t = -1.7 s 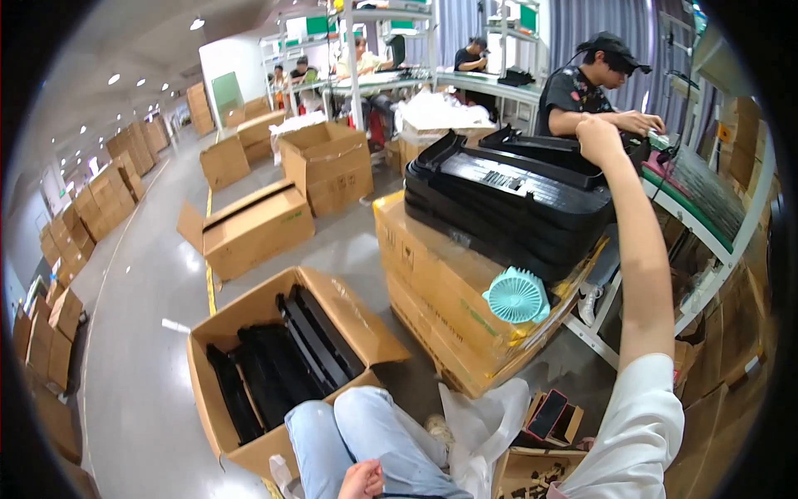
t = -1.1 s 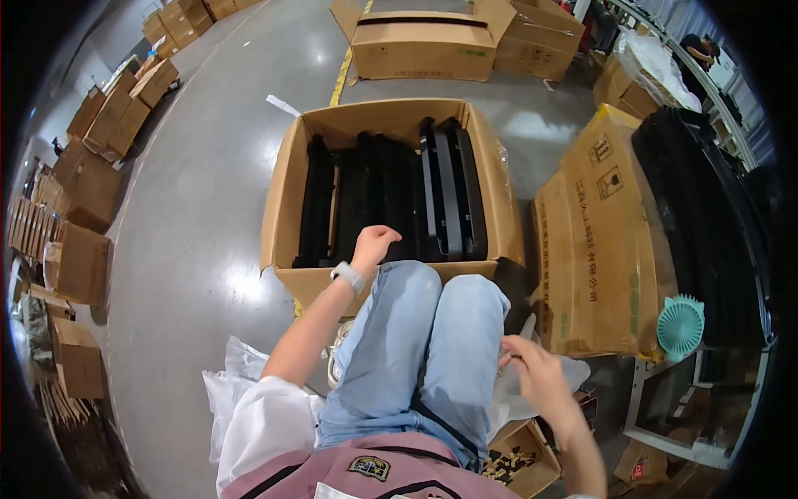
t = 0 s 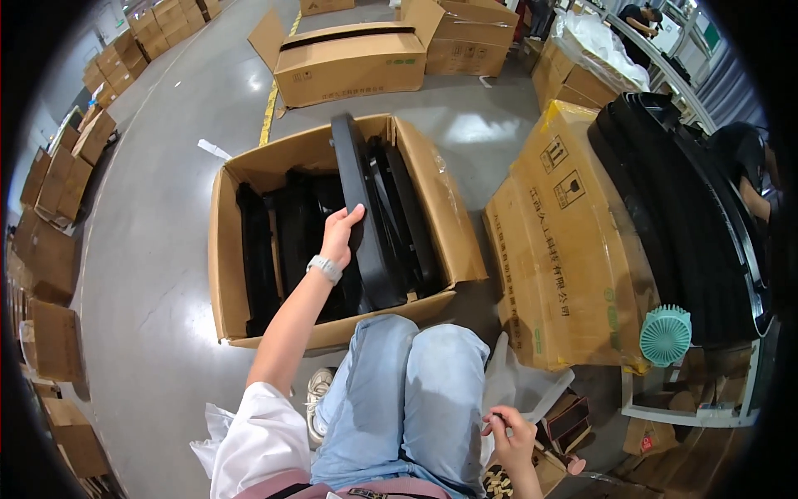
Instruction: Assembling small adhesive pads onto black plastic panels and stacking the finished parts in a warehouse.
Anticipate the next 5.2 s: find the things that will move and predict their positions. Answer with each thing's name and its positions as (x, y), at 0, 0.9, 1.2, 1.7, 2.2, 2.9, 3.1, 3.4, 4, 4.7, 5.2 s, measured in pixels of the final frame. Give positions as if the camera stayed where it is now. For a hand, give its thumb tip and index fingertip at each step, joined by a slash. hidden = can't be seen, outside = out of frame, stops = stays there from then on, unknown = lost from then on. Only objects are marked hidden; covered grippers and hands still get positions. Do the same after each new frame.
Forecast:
black plastic panel: (363, 215) (429, 421) (430, 438) (430, 438) (430, 438) (425, 446) (425, 446) (424, 442) (434, 443) hidden (752, 203)
small black adhesive pad: (494, 418) (458, 465) (462, 454) (444, 470) (437, 470) (462, 448) (462, 448) (461, 448) (459, 452) hidden hidden
tan backing paper scraps: hidden hidden hidden hidden (430, 467) (370, 438) (373, 438) (369, 438) (361, 438) hidden hidden
left hand: (364, 204)/(368, 209) (380, 464)/(382, 455) (425, 476)/(418, 465) (438, 482)/(434, 476) (418, 469)/(416, 468) (365, 439)/(361, 443) (368, 440)/(364, 444) unknown
right hand: (494, 416)/(493, 410) (466, 467)/(463, 460) (469, 453)/(466, 441) (450, 467)/(449, 463) (447, 472)/(443, 464) (464, 457)/(468, 457) (465, 456)/(468, 457) (464, 456)/(465, 456) (526, 478)/(535, 469) unknown

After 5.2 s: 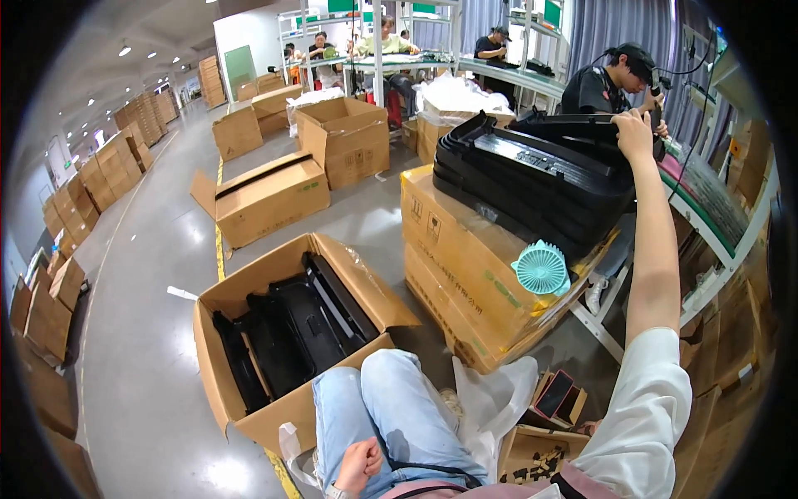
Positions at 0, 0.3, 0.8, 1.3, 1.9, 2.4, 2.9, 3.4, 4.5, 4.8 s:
black plastic panel: (574, 127) (557, 133) hidden hidden hidden hidden hidden hidden hidden hidden
black plastic panel: (340, 299) (340, 299) (340, 299) (327, 299) (331, 299) (267, 336) (368, 389) (380, 421) (363, 420) (363, 420)
small black adhesive pad: hidden hidden hidden hidden hidden hidden (521, 457) (516, 409) (402, 424) (400, 426)
left hand: (374, 439)/(369, 455) (370, 431)/(376, 449) (319, 370)/(331, 376) (348, 311)/(344, 322) (315, 289)/(312, 294) (229, 360)/(232, 349) (308, 466)/(298, 462) (315, 470)/(308, 460) (397, 436)/(395, 434) (398, 438)/(397, 437)
right hand: (623, 130)/(616, 122) (573, 127)/(568, 119) (407, 380)/(400, 370) (495, 436)/(495, 434) (514, 485)/(525, 480) (495, 467)/(494, 468) (527, 454)/(522, 454) (526, 409)/(518, 406) (413, 433)/(405, 422) (404, 442)/(397, 431)

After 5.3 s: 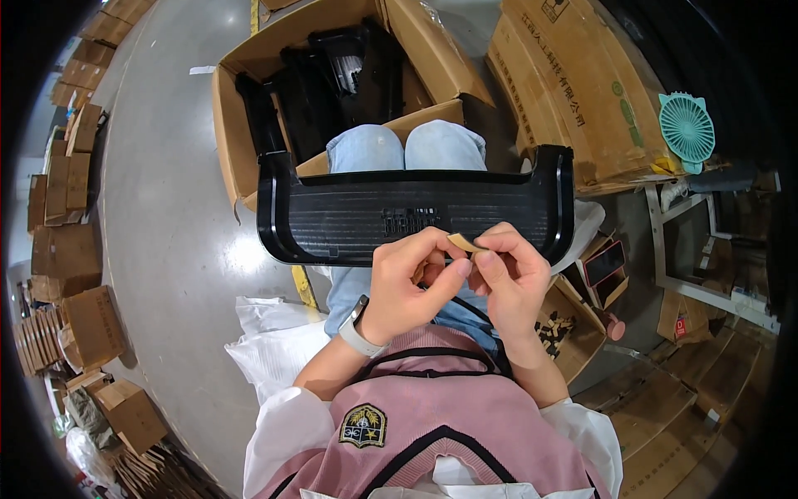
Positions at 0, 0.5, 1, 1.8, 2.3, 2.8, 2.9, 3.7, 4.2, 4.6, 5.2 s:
black plastic panel: (414, 212) (414, 212) (414, 212) (414, 212) (414, 212) (406, 215) (404, 213) (399, 213) (402, 208) (416, 216) (667, 68)
small black adhesive pad: (463, 243) (464, 240) (462, 239) (454, 240) (497, 219) (453, 220) (446, 220) (440, 221) (437, 216) (436, 228) (651, 70)
tan backing paper scraps: hidden hidden hidden hidden (386, 237) (356, 231) (358, 230) (361, 232) (351, 230) (348, 282) hidden
left hand: (458, 260)/(452, 260) (466, 266)/(458, 263) (456, 264)/(454, 256) (447, 262)/(445, 262) (376, 250)/(375, 251) (350, 245)/(347, 249) (352, 245)/(349, 249) (354, 245)/(352, 246) (344, 243)/(340, 246) (343, 287)/(341, 287) (404, 317)/(378, 323)
right hand: (480, 253)/(475, 247) (475, 261)/(473, 247) (470, 271)/(469, 252) (457, 271)/(460, 249) (504, 226)/(502, 224) (458, 231)/(461, 228) (452, 231)/(456, 229) (448, 235)/(449, 232) (506, 235)/(493, 226) (531, 285)/(548, 278) (711, 295)/(744, 307)

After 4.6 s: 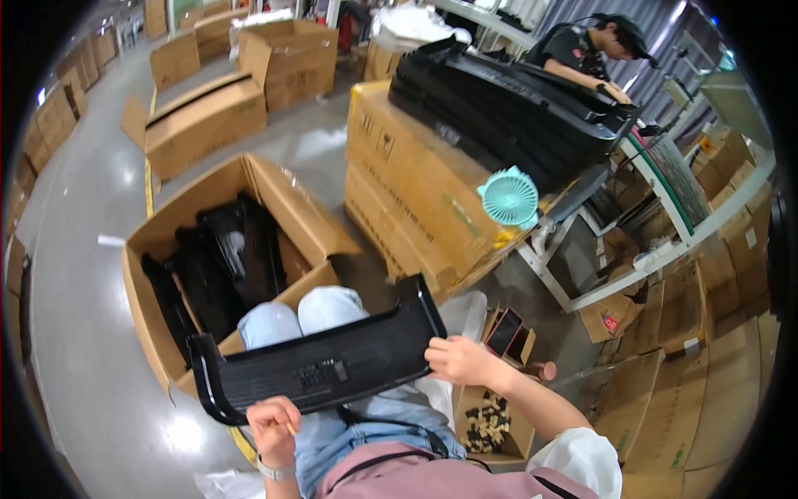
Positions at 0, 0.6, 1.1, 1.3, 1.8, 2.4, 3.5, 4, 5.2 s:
black plastic panel: (322, 367) (428, 222) (580, 41) (569, 64) (561, 68) hidden hidden hidden hidden
black plastic panel: (259, 249) (259, 249) (259, 249) (259, 249) (259, 249) (259, 249) (262, 228) (354, 365) (338, 364)
small black adhesive pad: (340, 371) (419, 222) hidden hidden hidden hidden hidden hidden hidden
left hand: (288, 432)/(286, 434) (340, 439)/(324, 450) (373, 396)/(383, 397) (362, 387)/(371, 395) (354, 363)/(353, 380) (225, 295)/(230, 303) (255, 318)/(251, 311) (305, 403)/(305, 399) (315, 380)/(316, 380)
right hand: (436, 382)/(446, 370) (544, 315)/(578, 300) (612, 76)/(625, 73) (608, 93)/(615, 83) (605, 80)/(605, 76) (403, 304)/(395, 298) (369, 305)/(367, 301) (392, 361)/(391, 358) (325, 379)/(319, 374)

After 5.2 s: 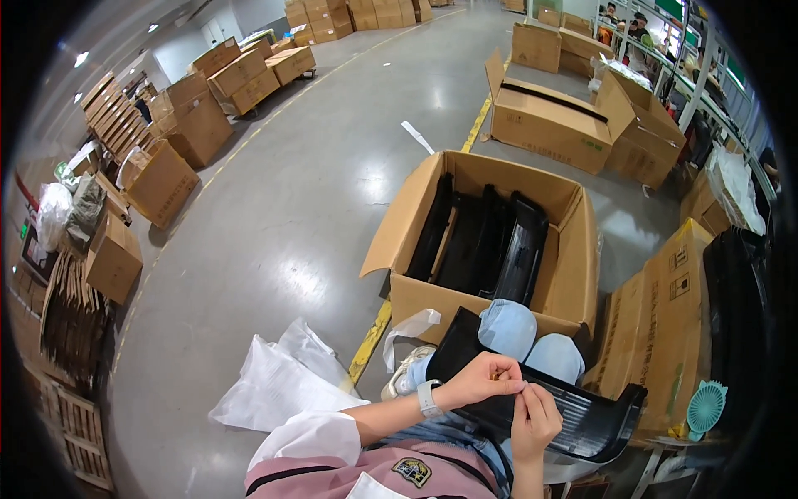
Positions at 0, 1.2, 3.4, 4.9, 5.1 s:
black plastic panel: (549, 402) (549, 402) (527, 398) hidden hidden
small black adhesive pad: (524, 383) (524, 380) (552, 411) hidden hidden
right hand: (523, 392)/(528, 385) (527, 393)/(534, 380) (551, 421)/(554, 420) unknown

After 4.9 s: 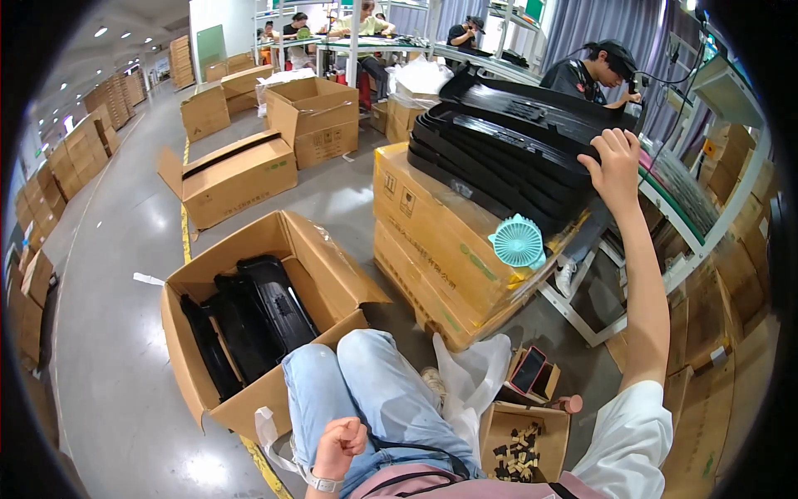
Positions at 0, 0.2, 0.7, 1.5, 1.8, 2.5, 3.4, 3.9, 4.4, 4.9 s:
black plastic panel: (539, 106) (524, 121) (502, 138) hidden hidden hidden hidden hidden hidden hidden
left hand: (352, 434)/(341, 441) (347, 425)/(338, 435) (351, 371)/(361, 380) (432, 351)/(435, 341) (441, 352)/(436, 351) (490, 371)/(479, 363) (462, 373)/(460, 374) (461, 383)/(460, 382) (456, 386)/(455, 385) (464, 389)/(464, 390)
right hand: (587, 156)/(599, 149) (578, 154)/(585, 147) (525, 189)/(524, 173) (434, 359)/(421, 351) (437, 360)/(424, 357) (483, 369)/(471, 369) (539, 381)/(536, 377) (547, 387)/(547, 383) (542, 389)/(542, 384) (560, 384)/(552, 379)

